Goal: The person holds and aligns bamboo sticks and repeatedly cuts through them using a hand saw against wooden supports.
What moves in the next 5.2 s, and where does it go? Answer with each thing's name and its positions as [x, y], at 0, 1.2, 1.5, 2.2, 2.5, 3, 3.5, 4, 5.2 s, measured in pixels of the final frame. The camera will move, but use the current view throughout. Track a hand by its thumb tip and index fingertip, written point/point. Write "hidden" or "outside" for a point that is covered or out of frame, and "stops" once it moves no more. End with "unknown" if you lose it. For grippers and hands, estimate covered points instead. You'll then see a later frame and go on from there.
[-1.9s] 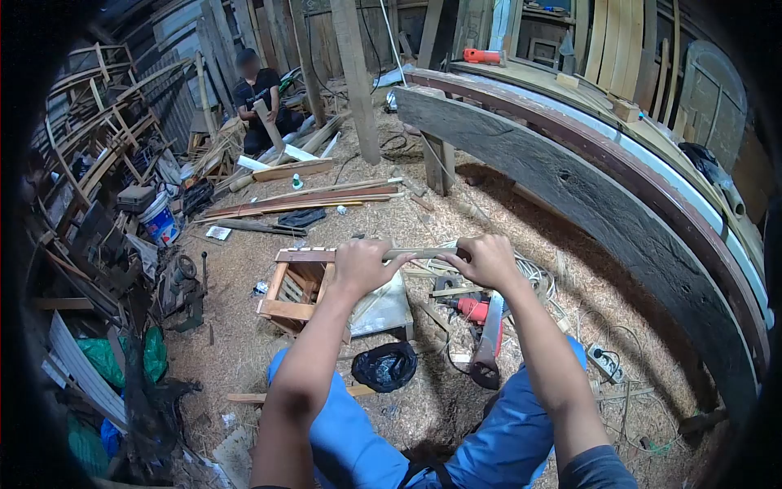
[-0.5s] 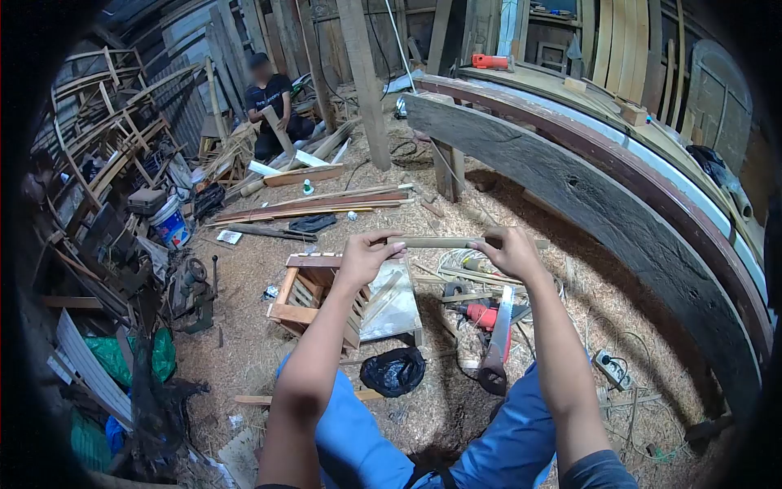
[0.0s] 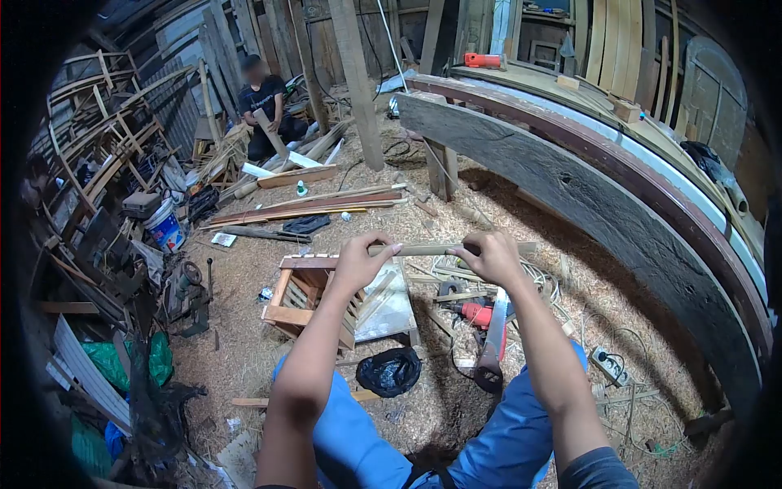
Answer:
flat bamboo strip: [445, 249] [427, 257] [425, 259] [422, 313] [421, 312] [425, 310] [426, 311] [423, 311] [418, 313]
hand saw with wooden handle: [495, 340] [495, 340] [495, 340] [495, 333] [493, 337] [494, 335] [496, 332] [444, 318] [425, 329]
left hand: [396, 245]/[390, 241] [414, 258]/[396, 255] [414, 261]/[394, 258] [408, 314]/[391, 316] [407, 314]/[392, 313] [406, 314]/[399, 311] [406, 314]/[405, 310] [407, 314]/[404, 310] [398, 296]/[394, 305]
right hand: [452, 247]/[466, 246] [435, 261]/[454, 256] [440, 261]/[444, 243] [463, 356]/[466, 348] [475, 376]/[480, 376] [471, 376]/[483, 372] [480, 354]/[483, 359] [458, 347]/[458, 364] [437, 356]/[439, 375]

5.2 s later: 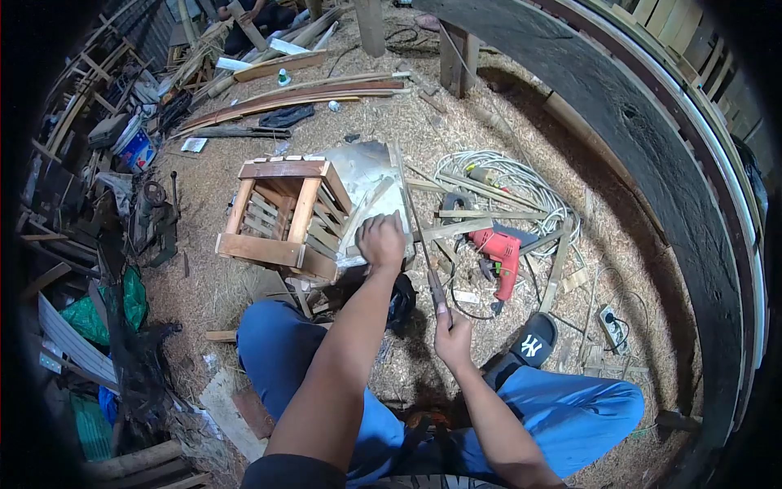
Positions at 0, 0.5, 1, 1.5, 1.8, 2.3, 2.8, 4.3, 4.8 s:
hand saw with wooden handle: [429, 263] [431, 271] [435, 277] [435, 277] [435, 287] [430, 263] [422, 235] [430, 273] [433, 274]
right hand: [442, 302]/[442, 325] [443, 308]/[443, 331] [449, 312]/[449, 340] [449, 313]/[449, 338] [444, 317]/[444, 343] [449, 297]/[444, 329] [438, 279]/[434, 308] [443, 314]/[439, 340] [451, 318]/[444, 347]

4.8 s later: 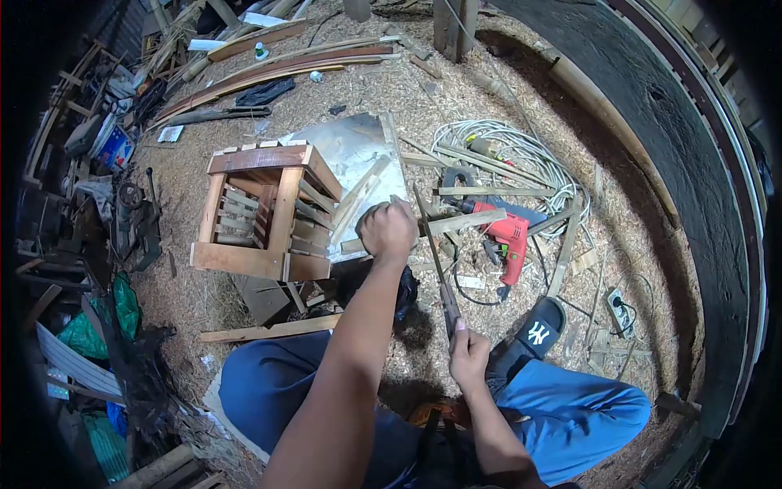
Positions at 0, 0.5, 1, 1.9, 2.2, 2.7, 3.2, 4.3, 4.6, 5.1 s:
hand saw with wooden handle: [437, 267] [433, 250] [433, 250] [436, 264] [436, 260] [435, 256] [438, 270] [443, 283] [452, 283] [478, 255]
right hand: [460, 317]/[452, 348] [452, 293]/[452, 322] [449, 294]/[445, 324] [455, 309]/[450, 342] [455, 302]/[450, 334] [453, 302]/[448, 334] [460, 313]/[453, 350] [463, 327]/[460, 365] [475, 339]/[475, 362] [492, 327]/[485, 341]

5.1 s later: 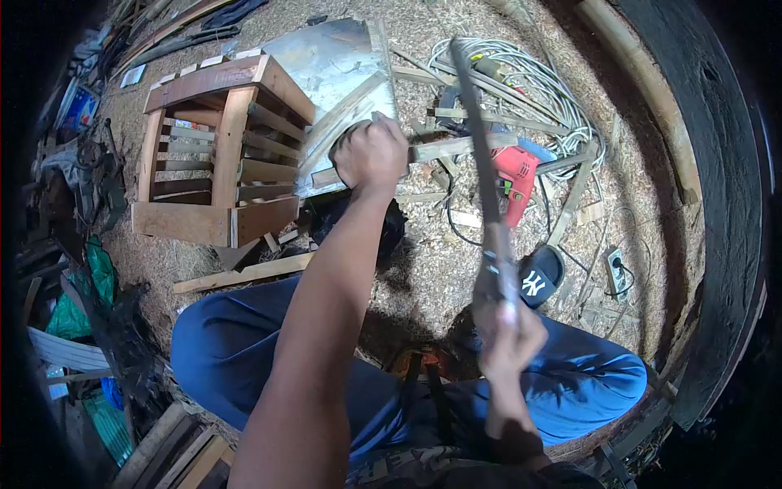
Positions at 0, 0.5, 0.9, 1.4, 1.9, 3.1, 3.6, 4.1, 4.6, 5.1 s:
hand saw with wooden handle: [490, 202] [435, 200] [430, 187] [436, 215] [441, 230] [434, 212] [441, 230] [432, 197] [435, 210] [428, 185]
right hand: [501, 300]/[488, 311] [460, 261]/[452, 295] [451, 241]/[443, 276] [460, 277]/[450, 308] [466, 290]/[455, 323] [462, 274]/[451, 308] [466, 289]/[452, 322] [432, 271]/[440, 287] [441, 274]/[449, 300] [432, 252]/[440, 276]

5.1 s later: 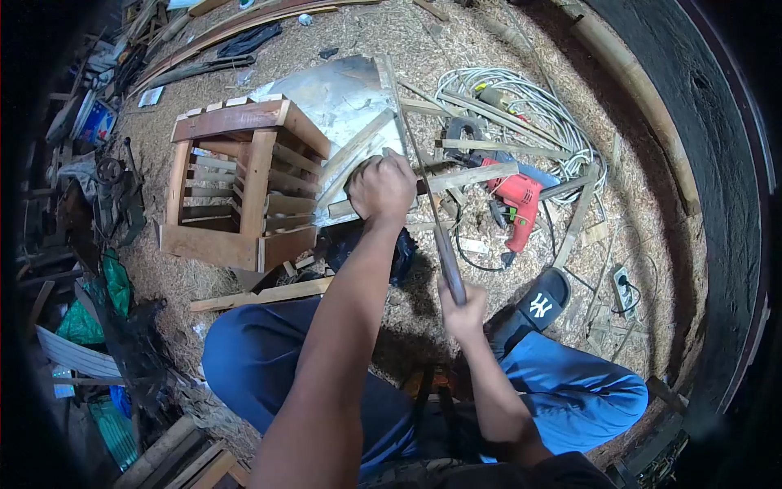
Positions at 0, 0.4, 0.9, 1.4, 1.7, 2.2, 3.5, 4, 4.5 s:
hand saw with wooden handle: [435, 215] [438, 226] [432, 203] [436, 215] [446, 262] [463, 265] [446, 248] [444, 243] [442, 229]
right hand: [439, 278]/[447, 300] [447, 289]/[455, 314] [437, 268]/[446, 292] [440, 274]/[446, 295] [450, 321]/[450, 331] [469, 335]/[470, 345] [452, 306]/[453, 319] [452, 307]/[459, 330] [449, 289]/[455, 311]

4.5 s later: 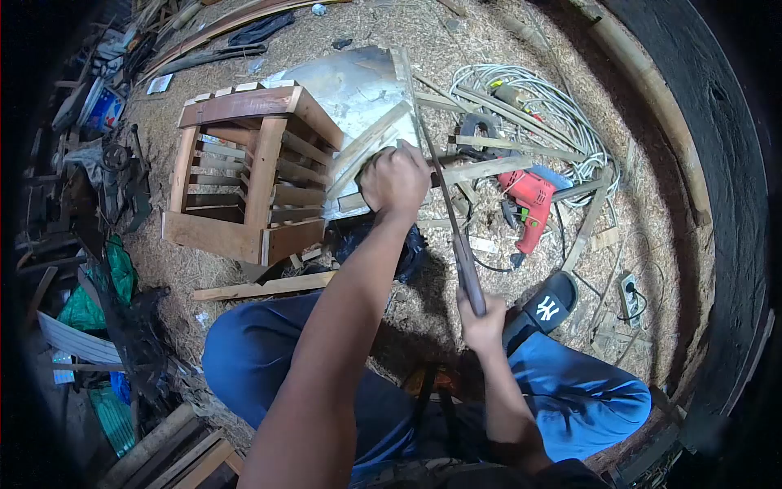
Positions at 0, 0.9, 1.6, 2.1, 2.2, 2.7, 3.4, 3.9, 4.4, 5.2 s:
hand saw with wooden handle: [455, 227] [450, 213] [456, 242] [452, 221] [447, 197] [447, 208] [449, 208] [445, 197] [446, 207] [445, 199]
right hand: [459, 289]/[464, 312] [454, 275]/[462, 299] [459, 309]/[465, 329] [461, 282]/[465, 310] [462, 255]/[464, 287] [465, 263]/[464, 297] [466, 258]/[464, 295] [463, 255]/[463, 293] [463, 265]/[462, 300] [459, 252]/[461, 287]

